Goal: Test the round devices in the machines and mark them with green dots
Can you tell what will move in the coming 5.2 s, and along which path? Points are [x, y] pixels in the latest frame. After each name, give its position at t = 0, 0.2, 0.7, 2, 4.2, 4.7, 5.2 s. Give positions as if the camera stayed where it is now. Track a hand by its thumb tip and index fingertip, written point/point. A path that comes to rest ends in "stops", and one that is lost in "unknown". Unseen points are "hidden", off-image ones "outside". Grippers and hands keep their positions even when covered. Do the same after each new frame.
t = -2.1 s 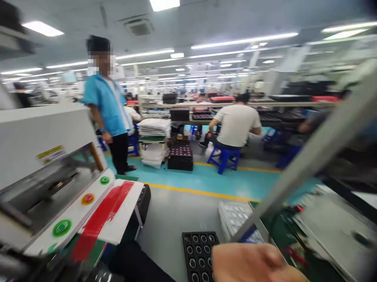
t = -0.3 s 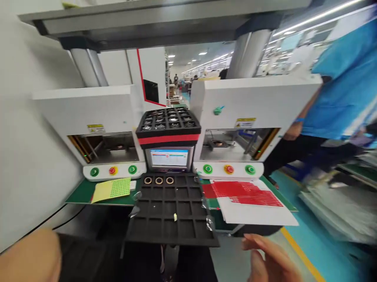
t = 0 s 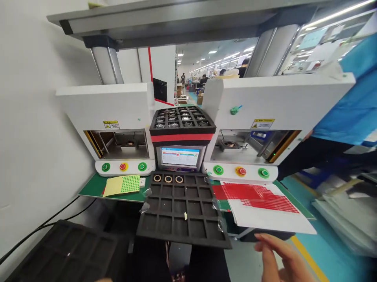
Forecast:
round black device with gold rim: [230, 144] [230, 144] [230, 144] [230, 144] [233, 142] [240, 139] [192, 192]
right hand: [263, 241]/[259, 239] [221, 210]/[219, 206] [195, 213]/[189, 201] [187, 202]/[189, 196] [234, 138]/[235, 142] [235, 141]/[239, 139] [194, 195]/[194, 186]

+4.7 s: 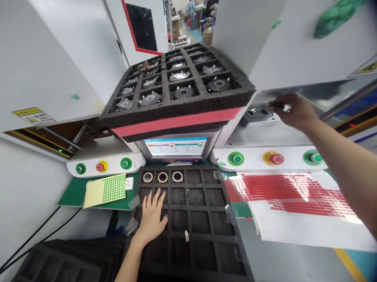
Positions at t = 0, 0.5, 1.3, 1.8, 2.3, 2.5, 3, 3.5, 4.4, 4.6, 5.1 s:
round black device with gold rim: [279, 106] [181, 267] hidden outside outside outside outside hidden hidden hidden outside
left hand: [160, 215]/[163, 193] [174, 250]/[183, 224] outside outside/[166, 279] outside/[163, 275] outside outside outside outside outside outside
right hand: [266, 110]/[272, 105] [193, 256]/[192, 249] outside outside outside outside outside outside outside outside outside

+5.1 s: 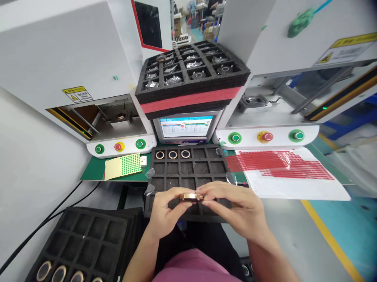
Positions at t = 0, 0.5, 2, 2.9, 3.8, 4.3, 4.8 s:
round black device with gold rim: [191, 197] [187, 191] [134, 191] [157, 190] [198, 154] stops
left hand: [191, 201]/[195, 195] [187, 195]/[190, 188] [136, 189]/[138, 186] [155, 187]/[161, 183] [201, 155]/[199, 156] [203, 158]/[201, 156] [147, 158]/[153, 156]
right hand: [203, 198]/[203, 204] [200, 191]/[198, 198] [157, 167]/[161, 157] [174, 173]/[184, 159] [264, 206]/[291, 205] [265, 204]/[294, 205] unknown

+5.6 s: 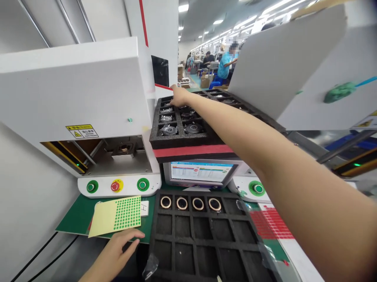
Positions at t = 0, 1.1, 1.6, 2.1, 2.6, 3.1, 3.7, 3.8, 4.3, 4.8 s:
round black device with gold rim: hidden hidden hidden [205, 71] outside outside outside outside outside outside
left hand: [137, 240]/[144, 238] [185, 136]/[192, 136] [179, 94]/[174, 92] [207, 79]/[206, 79] outside outside unknown
right hand: [169, 105]/[171, 89] [262, 281]/[245, 263] unknown

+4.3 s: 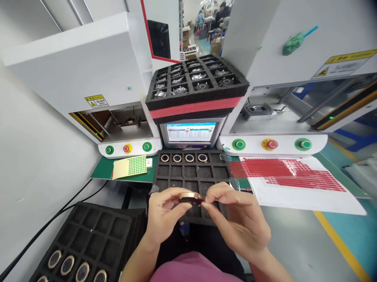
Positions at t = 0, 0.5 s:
left hand: [193, 204]/[194, 197] [197, 198]/[198, 192]
right hand: [207, 203]/[219, 203] [211, 198]/[226, 197]

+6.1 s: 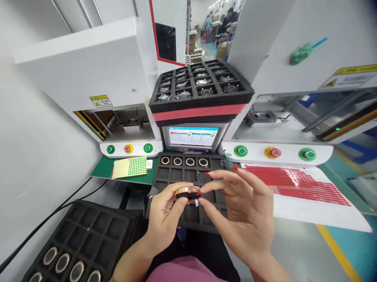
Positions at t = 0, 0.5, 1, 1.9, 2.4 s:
round black device with gold rim: [187, 193] [186, 199] [188, 203] [217, 208] [228, 209]
left hand: [186, 196]/[194, 187] [185, 203]/[195, 193] [186, 207]/[197, 198] unknown
right hand: [206, 198]/[238, 173] [203, 200]/[228, 177] [204, 206]/[229, 181] [271, 243]/[321, 234] outside

